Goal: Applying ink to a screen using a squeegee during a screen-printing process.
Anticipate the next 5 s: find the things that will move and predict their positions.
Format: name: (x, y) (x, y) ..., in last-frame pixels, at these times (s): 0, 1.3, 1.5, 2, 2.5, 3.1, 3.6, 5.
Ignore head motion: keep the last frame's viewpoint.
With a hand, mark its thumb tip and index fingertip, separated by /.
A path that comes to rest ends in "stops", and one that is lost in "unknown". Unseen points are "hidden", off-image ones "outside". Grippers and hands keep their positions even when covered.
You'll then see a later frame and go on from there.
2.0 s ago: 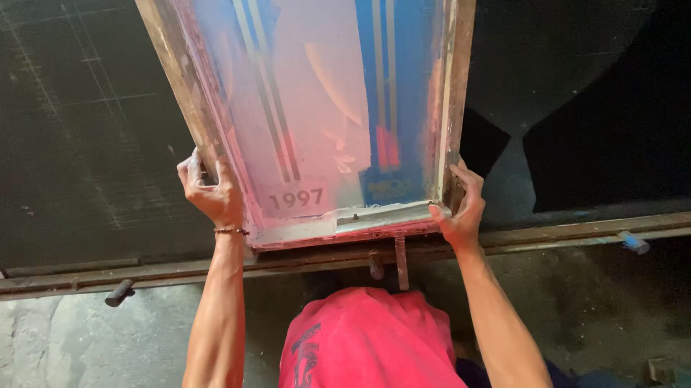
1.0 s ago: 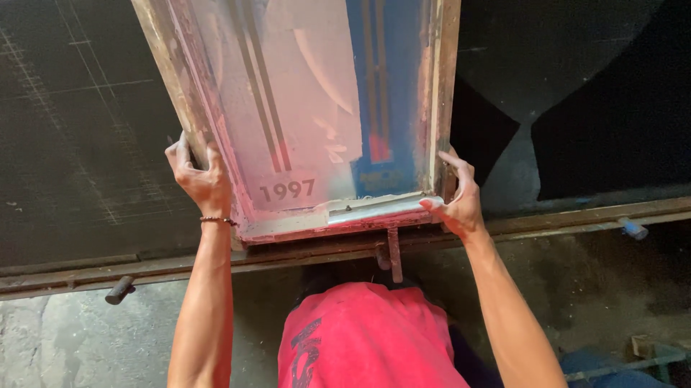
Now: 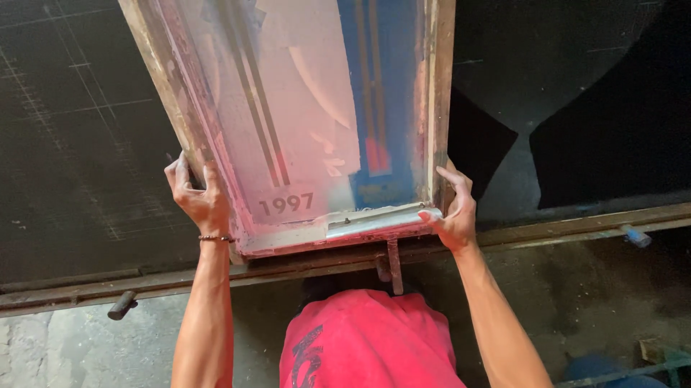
metal squeegee: (378, 222) (369, 210) (369, 207) (372, 197) (374, 228) (373, 220) (372, 189) (378, 224)
left hand: (213, 162)/(190, 147) (332, 224)/(327, 212) (331, 222)/(326, 211) (332, 206)/(339, 203) (334, 244)/(339, 232) (331, 230)/(340, 225) (326, 197)/(337, 194) (241, 207)/(216, 192)
right hand: (415, 213)/(438, 166) (394, 212)/(417, 207) (400, 213)/(420, 203) (411, 186)/(409, 194) (404, 221)/(404, 223) (408, 214)/(404, 217) (413, 179)/(406, 186) (415, 229)/(435, 182)

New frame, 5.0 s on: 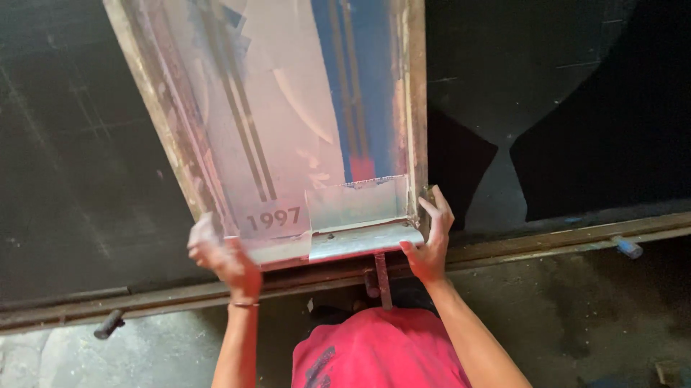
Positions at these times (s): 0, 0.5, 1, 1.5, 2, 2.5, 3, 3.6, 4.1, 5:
wooden screen-printing frame: (292, 119) (289, 107) (287, 111) (277, 108) (281, 116) (288, 127) (288, 125) (286, 129) stops
left hand: (224, 225)/(199, 211) (187, 212)/(189, 199) (184, 214)/(184, 213) (179, 213)/(187, 220) (172, 206)/(184, 212) (182, 199)/(184, 183) (181, 203)/(185, 184) (181, 205)/(184, 184) (177, 208)/(185, 189) (183, 186)/(168, 170)
right hand: (397, 244)/(417, 197) (392, 238)/(417, 191) (399, 232)/(415, 197) (398, 228)/(418, 188) (393, 230)/(410, 189) (399, 227)/(415, 192) (393, 234)/(412, 196) (389, 231)/(407, 197) (386, 236)/(408, 195) (386, 234)/(401, 192)

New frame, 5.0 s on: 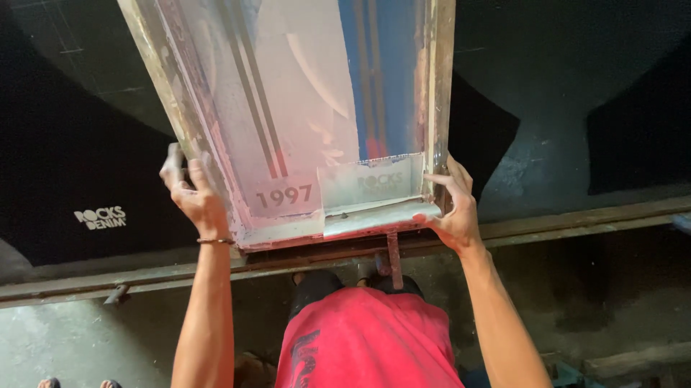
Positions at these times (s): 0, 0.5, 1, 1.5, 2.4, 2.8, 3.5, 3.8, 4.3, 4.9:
wooden screen-printing frame: (309, 103) (306, 96) (306, 96) (306, 96) (306, 96) (306, 96) (306, 96) (306, 96) (306, 96) (306, 81)
metal squeegee: (378, 218) (365, 199) (366, 203) (369, 179) (366, 184) (367, 224) (368, 209) (369, 226) (372, 217) (373, 215)
left hand: (195, 158)/(179, 141) (331, 211)/(325, 200) (328, 215)/(324, 203) (333, 189)/(332, 184) (330, 193)/(327, 194) (334, 238)/(332, 229) (327, 223)/(330, 214) (334, 242)/(333, 232) (339, 247)/(330, 210) (219, 205)/(202, 193)
right hand: (406, 214)/(422, 171) (408, 187)/(412, 190) (405, 193)/(414, 198) (390, 191)/(414, 175) (402, 177)/(404, 183) (398, 218)/(399, 218) (401, 201)/(401, 206) (402, 219)/(398, 219) (415, 214)/(420, 181) (419, 203)/(434, 169)

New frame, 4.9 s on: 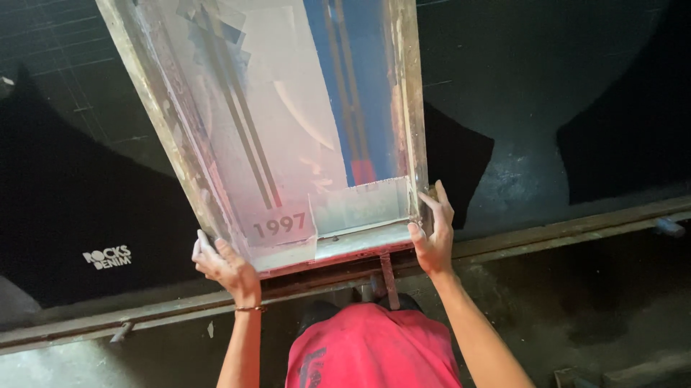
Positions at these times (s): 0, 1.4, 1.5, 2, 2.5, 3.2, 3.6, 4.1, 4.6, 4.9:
left hand: (219, 240)/(203, 229) (188, 214)/(186, 200) (189, 214)/(189, 198) (180, 215)/(187, 196) (190, 213)/(196, 196) (189, 209)/(194, 194) (194, 212)/(196, 193) (199, 212)/(200, 196) stops
right hand: (407, 224)/(418, 192) (400, 215)/(417, 181) (400, 216)/(417, 182) (396, 215)/(409, 186) (404, 219)/(418, 187) (397, 213)/(413, 183) (394, 218)/(412, 187) (397, 216)/(412, 191) stops

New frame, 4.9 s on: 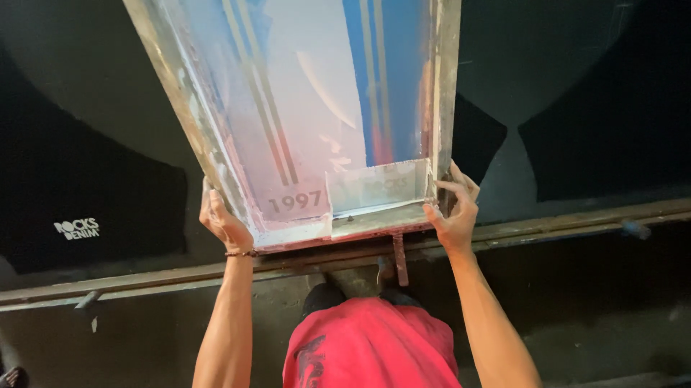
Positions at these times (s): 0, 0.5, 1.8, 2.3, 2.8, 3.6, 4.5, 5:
metal squeegee: (381, 219) (381, 218) (380, 221) (380, 220) (374, 219) (373, 217) (374, 199) (375, 227)
left hand: (217, 184)/(213, 167) (218, 183)/(215, 163) (198, 173)/(207, 156) (200, 173)/(206, 154) (345, 235)/(338, 211) (338, 228)/(331, 217) (340, 210)/(336, 207) (340, 239)/(340, 234)
right hand: (421, 203)/(433, 183) (420, 203)/(432, 183) (410, 205)/(435, 164) (412, 207)/(434, 167) (396, 213)/(412, 203) (386, 219)/(414, 208) (400, 202)/(408, 197) (404, 224)/(404, 222)

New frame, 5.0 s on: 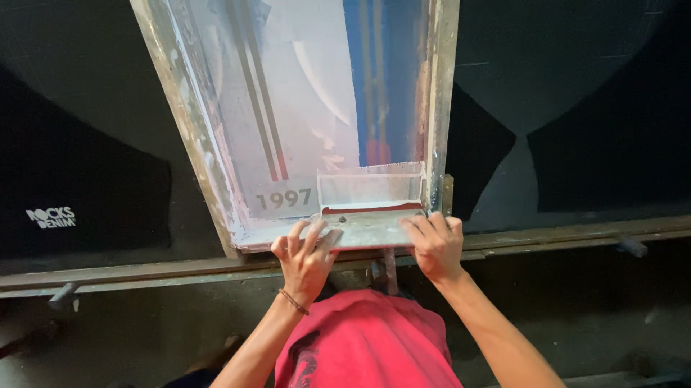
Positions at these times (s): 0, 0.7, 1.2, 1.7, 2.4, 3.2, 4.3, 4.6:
wooden screen-printing frame: (313, 106) (313, 106) (313, 106) (313, 106) (313, 106) (313, 106) (313, 92) (311, 92)
metal squeegee: (374, 226) (373, 226) (373, 192) (371, 226) (369, 235) (371, 212) (453, 141) (450, 139)
left hand: (337, 237)/(337, 232) (342, 237)/(334, 234) (336, 201)/(333, 201) (335, 234)/(333, 235) (338, 249)/(333, 245) (340, 210)/(334, 200) (200, 156)/(191, 142) (195, 159)/(191, 141)
right hand: (404, 224)/(404, 223) (411, 226)/(403, 226) (400, 191)/(409, 192) (403, 223)/(395, 217) (405, 231)/(394, 230) (380, 222)/(404, 216) (448, 159)/(445, 172) (447, 154)/(450, 179)

